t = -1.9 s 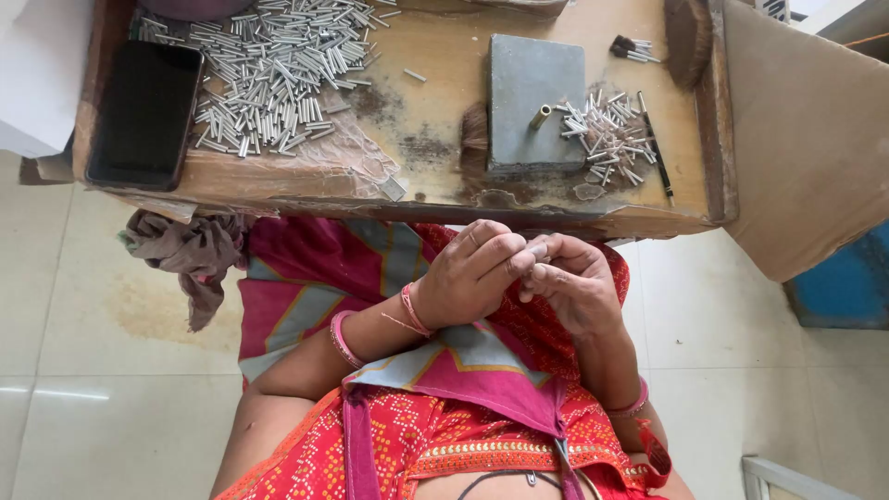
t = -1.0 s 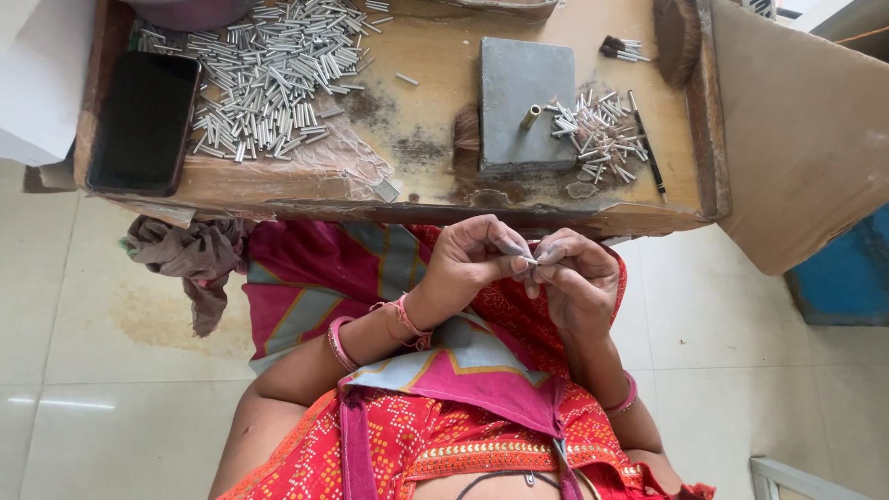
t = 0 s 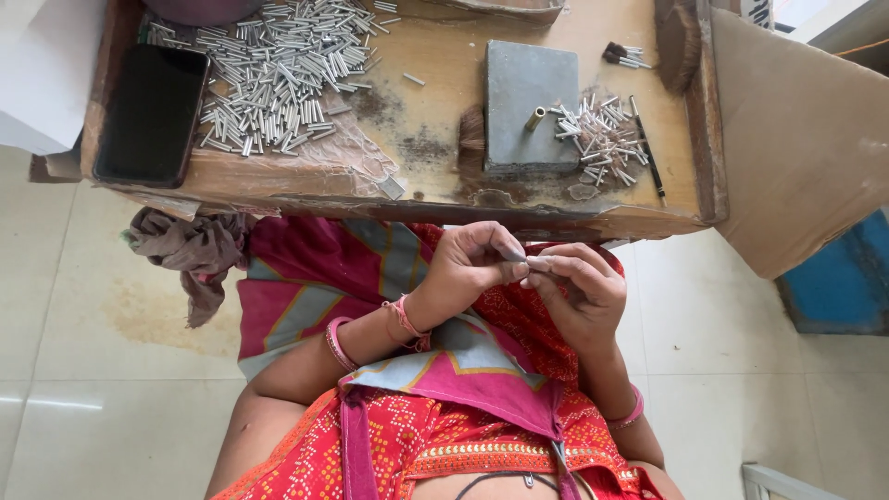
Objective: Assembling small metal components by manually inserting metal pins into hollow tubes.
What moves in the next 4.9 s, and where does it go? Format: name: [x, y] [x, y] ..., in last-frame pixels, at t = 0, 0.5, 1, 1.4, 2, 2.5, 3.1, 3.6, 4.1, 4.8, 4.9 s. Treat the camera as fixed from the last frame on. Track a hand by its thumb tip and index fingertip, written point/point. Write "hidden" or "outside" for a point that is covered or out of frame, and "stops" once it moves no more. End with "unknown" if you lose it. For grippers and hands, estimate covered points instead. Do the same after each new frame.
small silver metal tube: [525, 261] [539, 271] [541, 274] [543, 274] [525, 262] [505, 245] [515, 243] [521, 254] stops
left hand: [521, 269]/[516, 264] [529, 268]/[521, 269] [530, 265]/[522, 272] [533, 266]/[520, 276] [522, 263]/[509, 267] [502, 247]/[492, 253] [513, 249]/[502, 251] [517, 258]/[507, 262] stops
right hand: [534, 274]/[537, 259] [548, 277]/[549, 264] [545, 276]/[554, 266] [542, 276]/[553, 271] [527, 266]/[535, 264] [512, 252]/[517, 248] [527, 251]/[523, 243] [530, 257]/[530, 252] [528, 262]/[532, 257] stops

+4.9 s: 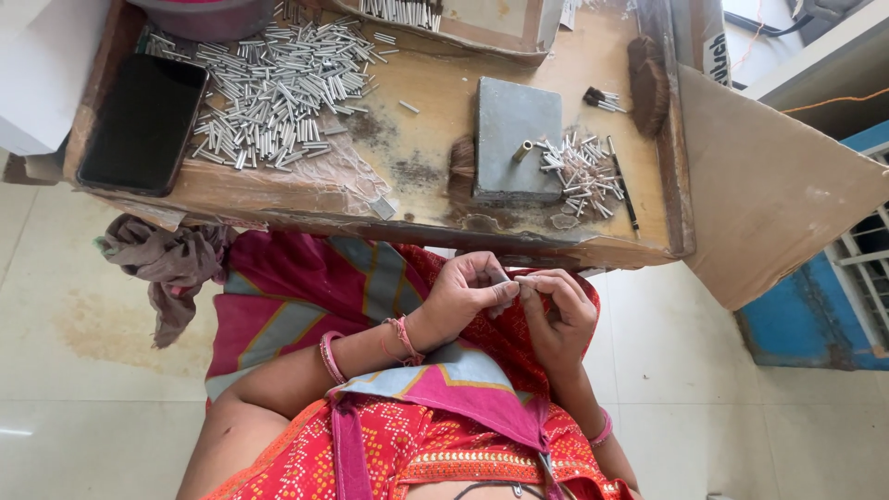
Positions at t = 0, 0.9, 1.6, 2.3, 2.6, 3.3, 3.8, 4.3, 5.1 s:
small silver metal tube: [515, 281] [516, 280] [506, 278] [512, 274] [516, 273] [555, 226] hidden hidden hidden
bundle of brown bristles: [461, 164] [461, 164] [461, 164] [461, 164] [461, 164] [461, 164] [461, 164] [455, 140] [466, 161]
left hand: [512, 285]/[503, 288] [514, 286]/[504, 290] [505, 281]/[493, 285] [508, 278]/[504, 284] [509, 277]/[500, 283] [505, 240]/[501, 206] [487, 173]/[471, 125] [459, 127]/[458, 128] [458, 170]/[456, 160]
right hand: [525, 285]/[525, 281] [527, 285]/[525, 283] [515, 281]/[509, 278] [523, 279]/[521, 276] [522, 274]/[523, 270] [566, 224]/[567, 224] [600, 167]/[605, 161] [460, 181]/[460, 166] [483, 158]/[485, 151]

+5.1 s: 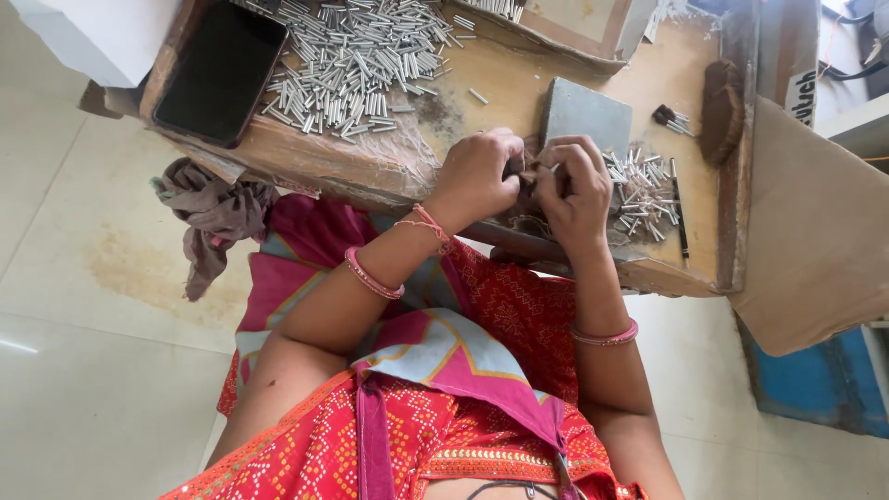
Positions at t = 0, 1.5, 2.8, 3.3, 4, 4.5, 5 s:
bundle of brown bristles: [520, 167] [538, 174] stops
left hand: [513, 176]/[512, 165] [536, 266]/[544, 263] [539, 290]/[544, 282] [560, 283]/[567, 278] [558, 282]/[557, 279] [512, 156]/[520, 142] [503, 145]/[507, 136]
right hand: [543, 168]/[547, 162] [549, 279]/[543, 268] [550, 293]/[560, 291] [525, 290]/[527, 280] [549, 291]/[577, 281] [618, 241]/[622, 238] [613, 226]/[613, 224]

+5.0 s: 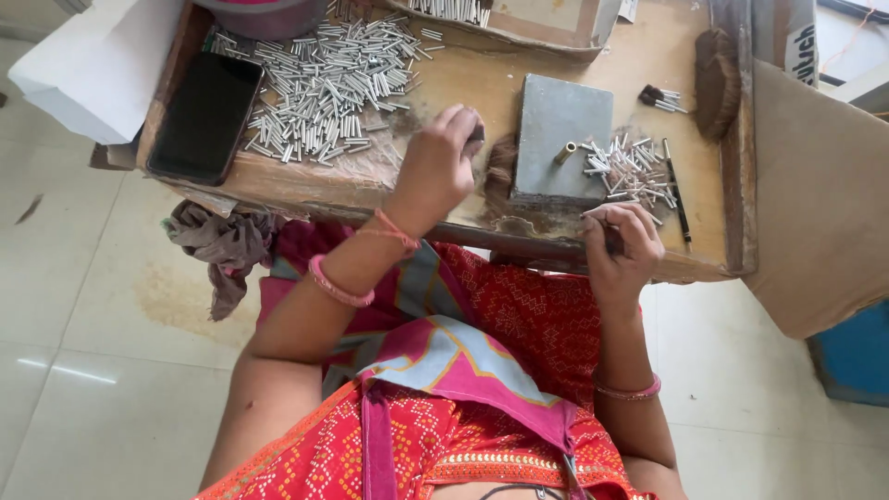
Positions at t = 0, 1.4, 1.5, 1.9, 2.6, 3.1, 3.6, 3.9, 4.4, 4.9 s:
small silver metal tube: hidden [551, 262] [549, 262] [551, 267] [560, 278] [562, 280] [557, 290] [551, 289] [546, 277] [552, 252]
left hand: [471, 147]/[473, 137] [544, 267]/[531, 259] [544, 265]/[534, 258] [546, 270]/[532, 263] [552, 276]/[546, 273] [557, 281]/[548, 285] [552, 295]/[542, 286] [548, 297]/[537, 289] [544, 274]/[537, 292] [547, 263]/[539, 276]
right hand: [591, 216]/[591, 214] [576, 270]/[573, 263] [574, 270]/[572, 263] [565, 271]/[568, 267] [572, 278]/[577, 267] [564, 287]/[575, 283] [566, 294]/[575, 291] [554, 295]/[565, 290] [553, 288]/[563, 280] [550, 267]/[562, 262]

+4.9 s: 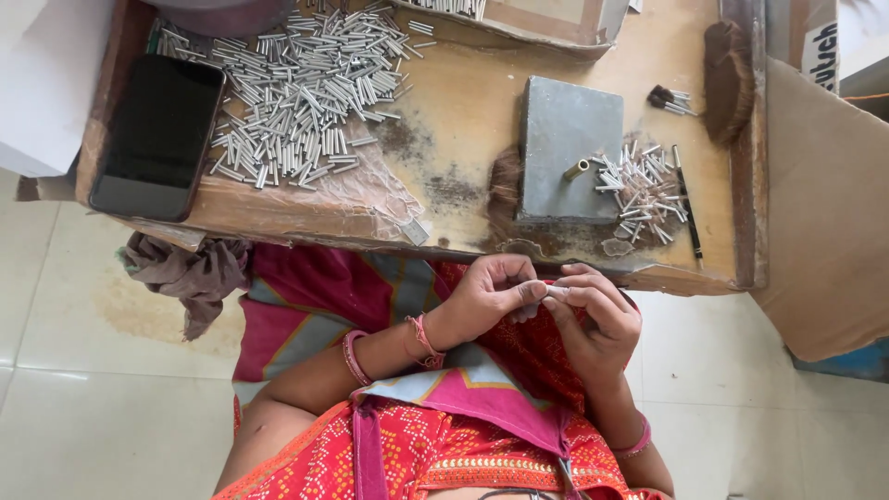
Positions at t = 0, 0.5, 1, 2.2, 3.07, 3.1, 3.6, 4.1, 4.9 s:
small silver metal tube: [550, 289] [546, 296] [545, 293] hidden [531, 224] [538, 220] [577, 180] hidden hidden
bundle of brown bristles: [506, 181] [506, 181] [506, 181] [506, 181] [506, 181] [506, 181] [491, 161] [482, 134] [505, 158]
left hand: [541, 287]/[532, 299] [542, 300]/[532, 302] [542, 297]/[527, 307] [369, 130]/[348, 150] [456, 213]/[436, 173] [466, 223]/[449, 176] [491, 181]/[478, 158] [465, 158]/[484, 130] [475, 168]/[477, 154]
right hand: [545, 295]/[558, 291] [553, 301]/[560, 298] [549, 305]/[557, 301] [551, 248]/[559, 247] [537, 225]/[538, 221] [545, 223]/[544, 219] [592, 180]/[588, 183] [486, 176]/[486, 154] [513, 162]/[515, 157]

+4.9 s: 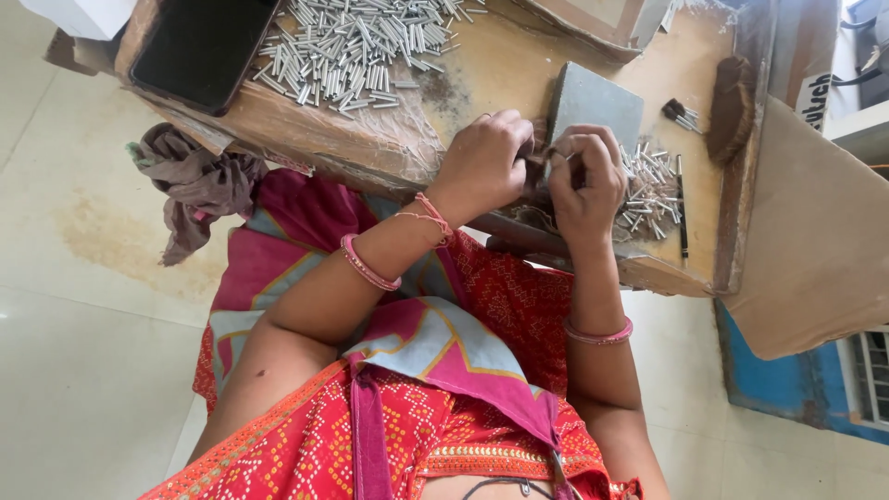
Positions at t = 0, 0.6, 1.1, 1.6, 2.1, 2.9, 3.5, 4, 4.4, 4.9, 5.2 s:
bundle of brown bristles: [532, 160] [514, 140] [524, 153] stops
left hand: [515, 159]/[520, 146] [514, 146]/[515, 137] [503, 229]/[527, 212] [539, 292]/[547, 284] [532, 297]/[533, 293] [527, 286]/[526, 292] [522, 271]/[520, 280] [525, 281]/[520, 287] [549, 266]/[546, 258] [434, 61]/[443, 38] [458, 100]/[455, 87]
right hand: [555, 158]/[559, 153] [530, 238]/[538, 217] [547, 247]/[553, 245] [556, 294]/[545, 287] [534, 303]/[551, 285] [534, 294]/[544, 289] [531, 278]/[539, 273] [537, 284]/[548, 272] [559, 278]/[567, 270] [607, 237]/[613, 233] [610, 231]/[615, 229]

